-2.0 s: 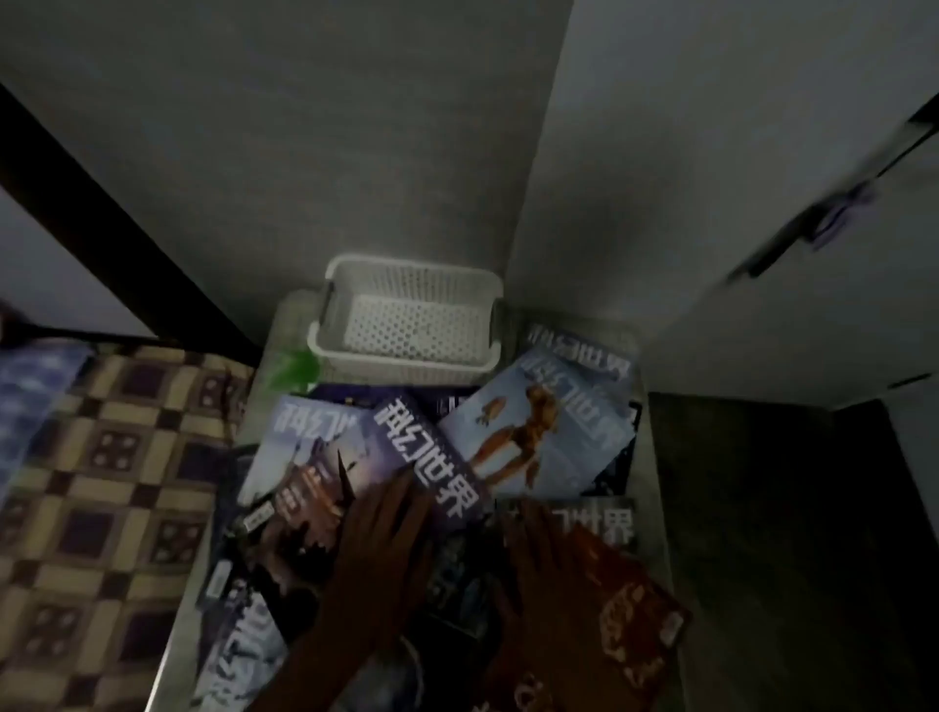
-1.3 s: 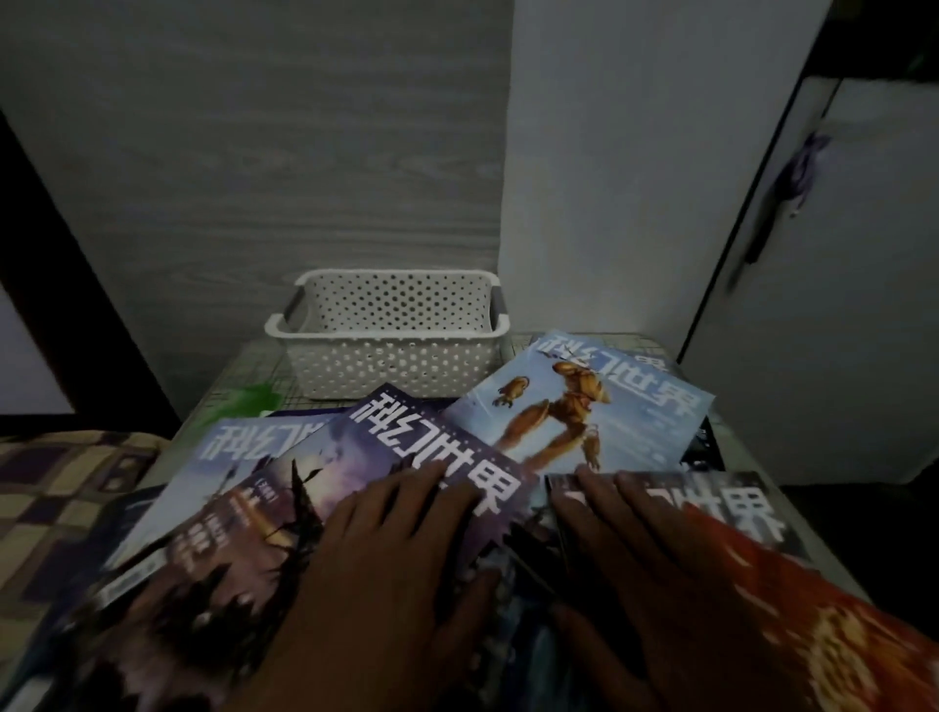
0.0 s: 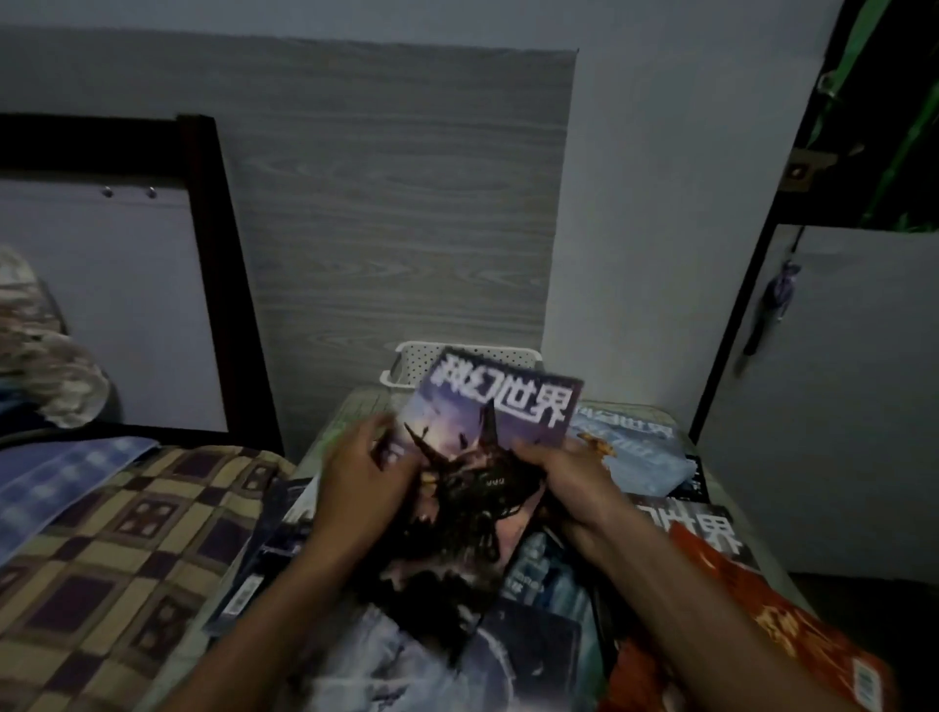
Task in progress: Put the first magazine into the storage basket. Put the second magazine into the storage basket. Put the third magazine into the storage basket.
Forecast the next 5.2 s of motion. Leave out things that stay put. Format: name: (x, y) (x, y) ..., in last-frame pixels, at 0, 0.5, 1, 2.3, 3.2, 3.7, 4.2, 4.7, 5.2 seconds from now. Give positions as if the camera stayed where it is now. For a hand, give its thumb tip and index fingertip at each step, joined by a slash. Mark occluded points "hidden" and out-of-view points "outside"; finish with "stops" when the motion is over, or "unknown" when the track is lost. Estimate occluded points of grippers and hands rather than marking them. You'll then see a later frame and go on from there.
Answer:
purple magazine with spiked spacecraft cover: (462, 492) (472, 256) (470, 328) (483, 307) hidden hidden hidden hidden hidden
light blue magazine with orange robot cover: (624, 461) (624, 461) (624, 461) (577, 380) (472, 298) (470, 323) (487, 326) stops
red magazine with lion dance cover: (770, 631) (770, 631) (770, 631) (770, 631) (770, 631) (770, 631) (770, 631) outside (729, 430)
left hand: (418, 451)/(412, 422) (404, 281)/(418, 275) (431, 340)/(431, 336) (503, 358)/(495, 360) (416, 322)/(423, 318) (411, 337)/(408, 332) (579, 471)/(565, 466) (621, 551)/(614, 543) (481, 395)/(492, 390)
right hand: (508, 449)/(500, 438) (525, 278)/(514, 263) (515, 330)/(509, 326) (614, 473)/(622, 442) (517, 303)/(516, 313) (527, 337)/(529, 333) (653, 474)/(652, 470) (766, 617)/(793, 578) (821, 374)/(804, 373)

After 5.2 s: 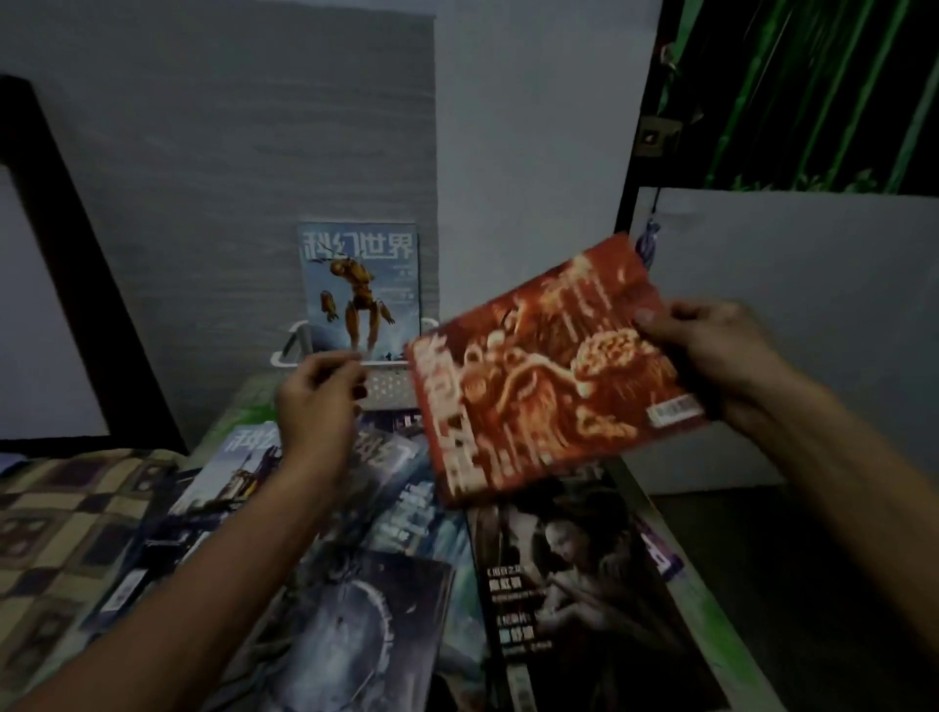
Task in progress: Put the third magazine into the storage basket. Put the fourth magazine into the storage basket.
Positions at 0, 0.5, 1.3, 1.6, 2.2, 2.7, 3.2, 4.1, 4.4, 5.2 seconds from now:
red magazine with lion dance cover: (555, 370) (362, 330) (338, 268) (337, 287) (284, 293) (284, 293) (284, 293) hidden hidden hidden
lavender magazine with industrial tower cover: (235, 470) (235, 470) (235, 470) (235, 470) (239, 468) (182, 295) (271, 375) (347, 292) (352, 295) (315, 304)
left hand: (352, 364)/(361, 358) (371, 381)/(367, 358) (308, 305)/(313, 300) (307, 316)/(303, 306) (233, 495)/(194, 493) (149, 283)/(145, 277) (216, 385)/(225, 361) (300, 299)/(299, 297) (303, 302)/(305, 299) (321, 527)/(324, 504)
right hand: (632, 316)/(623, 316) (467, 395)/(460, 386) (406, 295)/(403, 301) (414, 304)/(419, 300) (297, 495)/(318, 495) (338, 375)/(393, 312) (377, 368)/(359, 352) (407, 296)/(404, 304) (411, 296)/(406, 303) (392, 413)/(386, 413)

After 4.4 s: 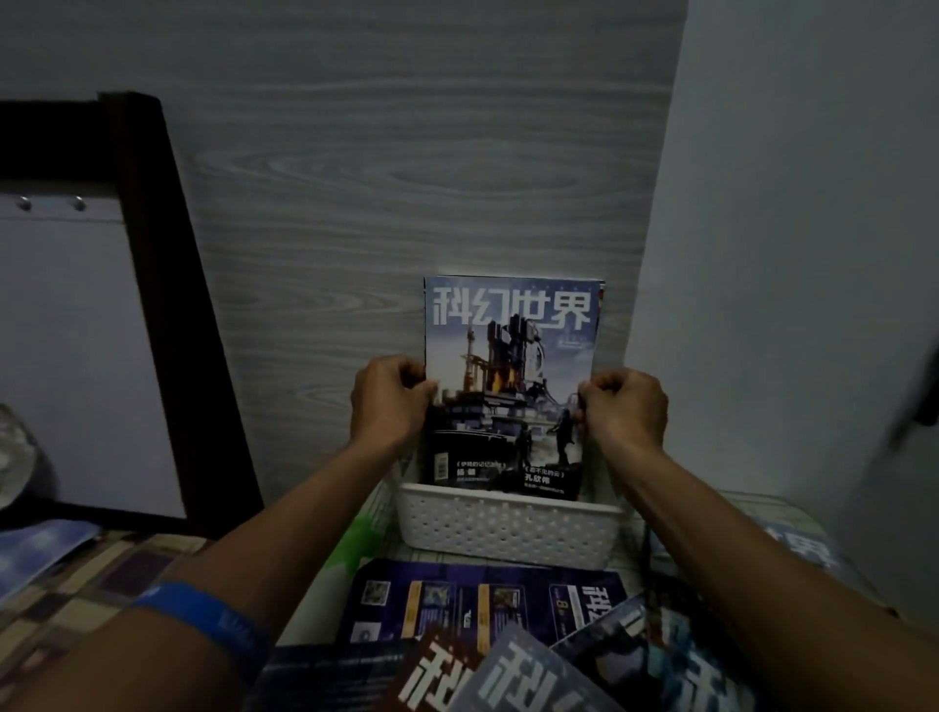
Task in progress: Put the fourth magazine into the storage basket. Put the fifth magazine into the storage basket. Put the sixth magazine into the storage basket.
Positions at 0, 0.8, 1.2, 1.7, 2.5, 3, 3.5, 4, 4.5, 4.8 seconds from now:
lavender magazine with industrial tower cover: (508, 386) (528, 517) (528, 517) (528, 517) (528, 517) hidden hidden hidden hidden hidden
gray-blue magazine with cloudy ring cover: outside outside outside (578, 622) (520, 285) (505, 393) (514, 394) hidden hidden hidden
left hand: (431, 381)/(433, 378) outside outside outside/(360, 622) (415, 306)/(409, 290) (425, 395)/(417, 384) (446, 432)/(438, 400) outside unknown
right hand: (582, 384)/(575, 394) (620, 704)/outside outside outside (622, 303)/(630, 309) (584, 399)/(583, 403) (561, 414)/(580, 390) (780, 700)/(779, 692) outside outside

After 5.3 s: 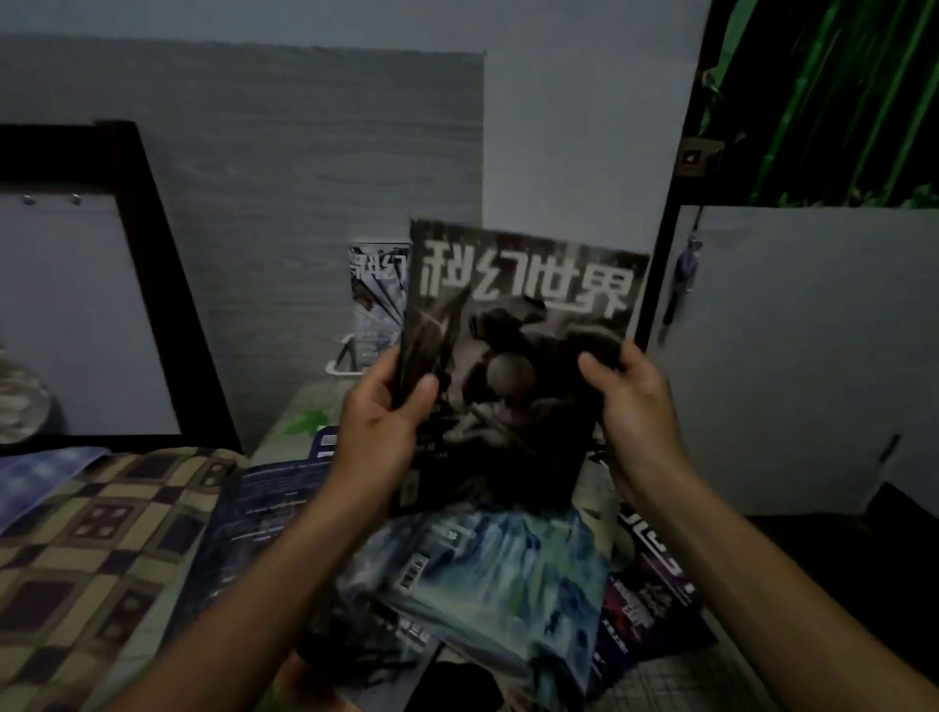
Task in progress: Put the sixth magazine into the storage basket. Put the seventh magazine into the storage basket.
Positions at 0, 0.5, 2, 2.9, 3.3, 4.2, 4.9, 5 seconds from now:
dark brown magazine with pale figure cover: (514, 367) (437, 363) (405, 308) (405, 308) hidden hidden hidden hidden
teal magazine with waterfall landscape cover: (506, 580) (506, 580) (506, 580) (483, 372) (440, 338) (404, 306) stops
left hand: (432, 378)/(447, 345) (351, 371)/(357, 344) (434, 423)/(439, 418) (410, 365)/(415, 333) (370, 353)/(376, 341) (354, 315)/(355, 311) (361, 334)/(368, 335) (361, 339)/(365, 344)
right hand: (578, 356)/(569, 336) (495, 353)/(482, 343) (495, 410)/(489, 413) (550, 396)/(537, 386) (514, 351)/(519, 352) (456, 313)/(457, 315) (452, 321)/(448, 304) (449, 330)/(449, 307)

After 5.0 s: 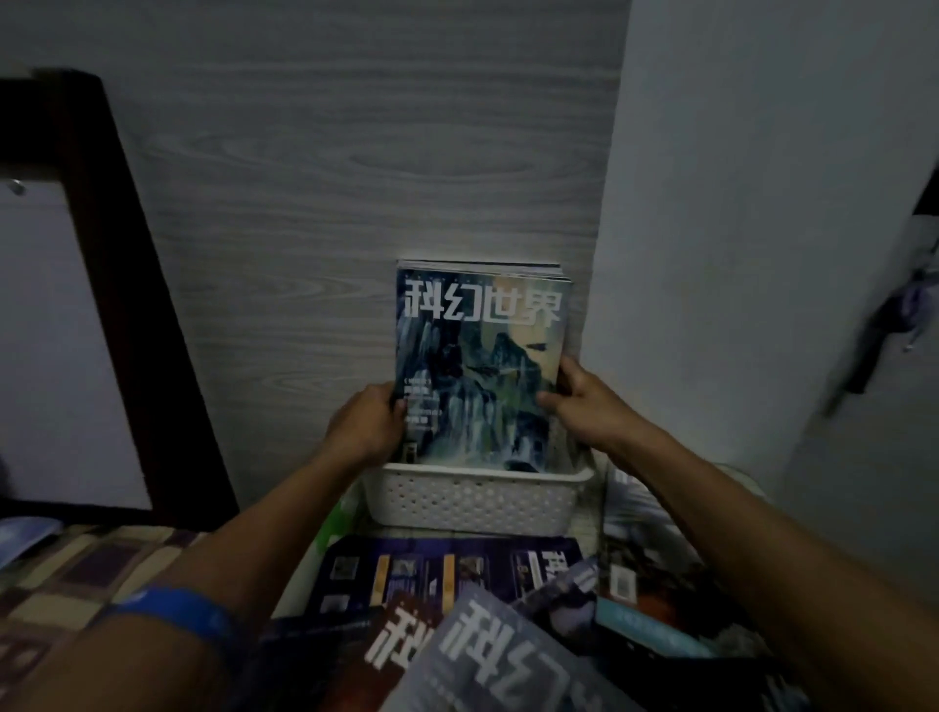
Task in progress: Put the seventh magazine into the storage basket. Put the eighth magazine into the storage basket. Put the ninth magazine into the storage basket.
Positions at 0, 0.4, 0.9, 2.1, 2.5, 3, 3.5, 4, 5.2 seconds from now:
teal magazine with waterfall landscape cover: (478, 374) (544, 577) (544, 577) hidden hidden hidden hidden hidden hidden
gray magazine with rocket launch cover: (499, 661) outside (499, 707) (477, 365) (475, 375) (491, 385) (491, 385) (491, 385) hidden
purple magazine with eyeball tower cover: outside outside outside outside outside outside outside (816, 669) (473, 332)
left hand: (401, 398)/(407, 403) outside/(445, 649) (523, 711)/(494, 635) (404, 371)/(399, 365) (401, 387)/(402, 385) (553, 665)/(554, 664) outside outside (389, 349)/(387, 355)
right hand: (534, 393)/(532, 356) (669, 640)/(644, 621) outside (546, 380)/(546, 387) (547, 387)/(546, 399) (697, 673)/(701, 692) outside outside (552, 319)/(553, 330)

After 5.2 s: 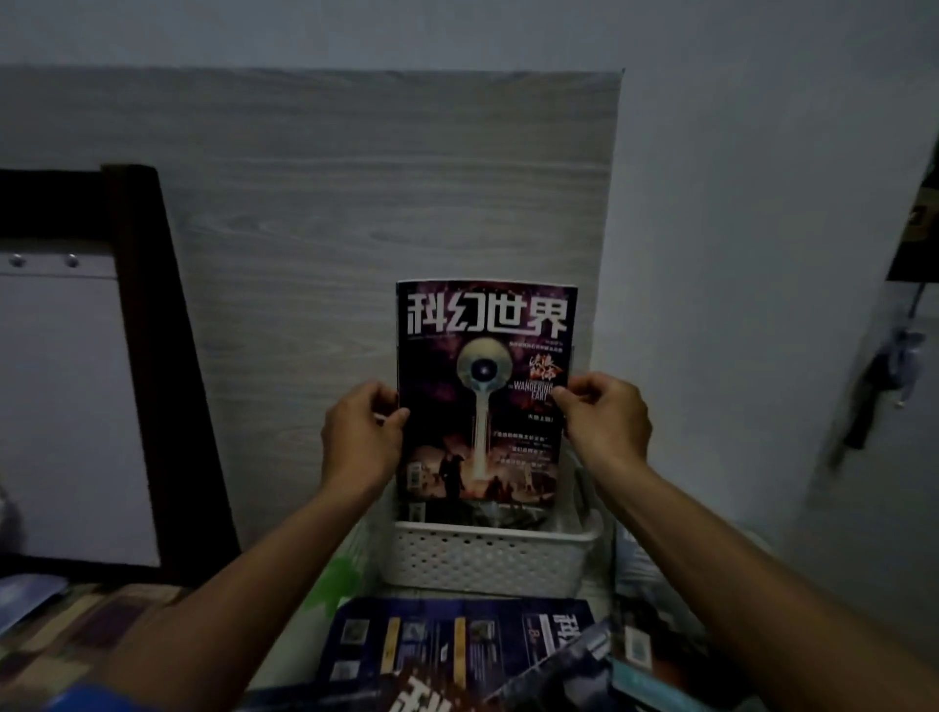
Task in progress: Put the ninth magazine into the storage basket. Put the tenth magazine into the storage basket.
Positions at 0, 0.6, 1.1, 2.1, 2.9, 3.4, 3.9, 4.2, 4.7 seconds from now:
purple magazine with eyeball tower cover: (483, 393) (487, 436) (501, 451) (501, 451) hidden hidden hidden hidden hidden
black magazine with blue light beam cover: outside outside outside outside (548, 400) (487, 430) (488, 438) (487, 438) (497, 456)
left hand: (402, 409)/(401, 415) (400, 467)/(418, 453) (516, 685)/(517, 668) outside (406, 408)/(407, 383) (414, 434)/(417, 419) (423, 471)/(436, 416) (412, 477)/(422, 420) outside
right hand: (556, 381)/(558, 391) (551, 432)/(548, 428) (649, 619)/(639, 612) outside (649, 387)/(666, 387) (555, 407)/(557, 410) (534, 461)/(542, 409) (528, 457)/(546, 400) outside

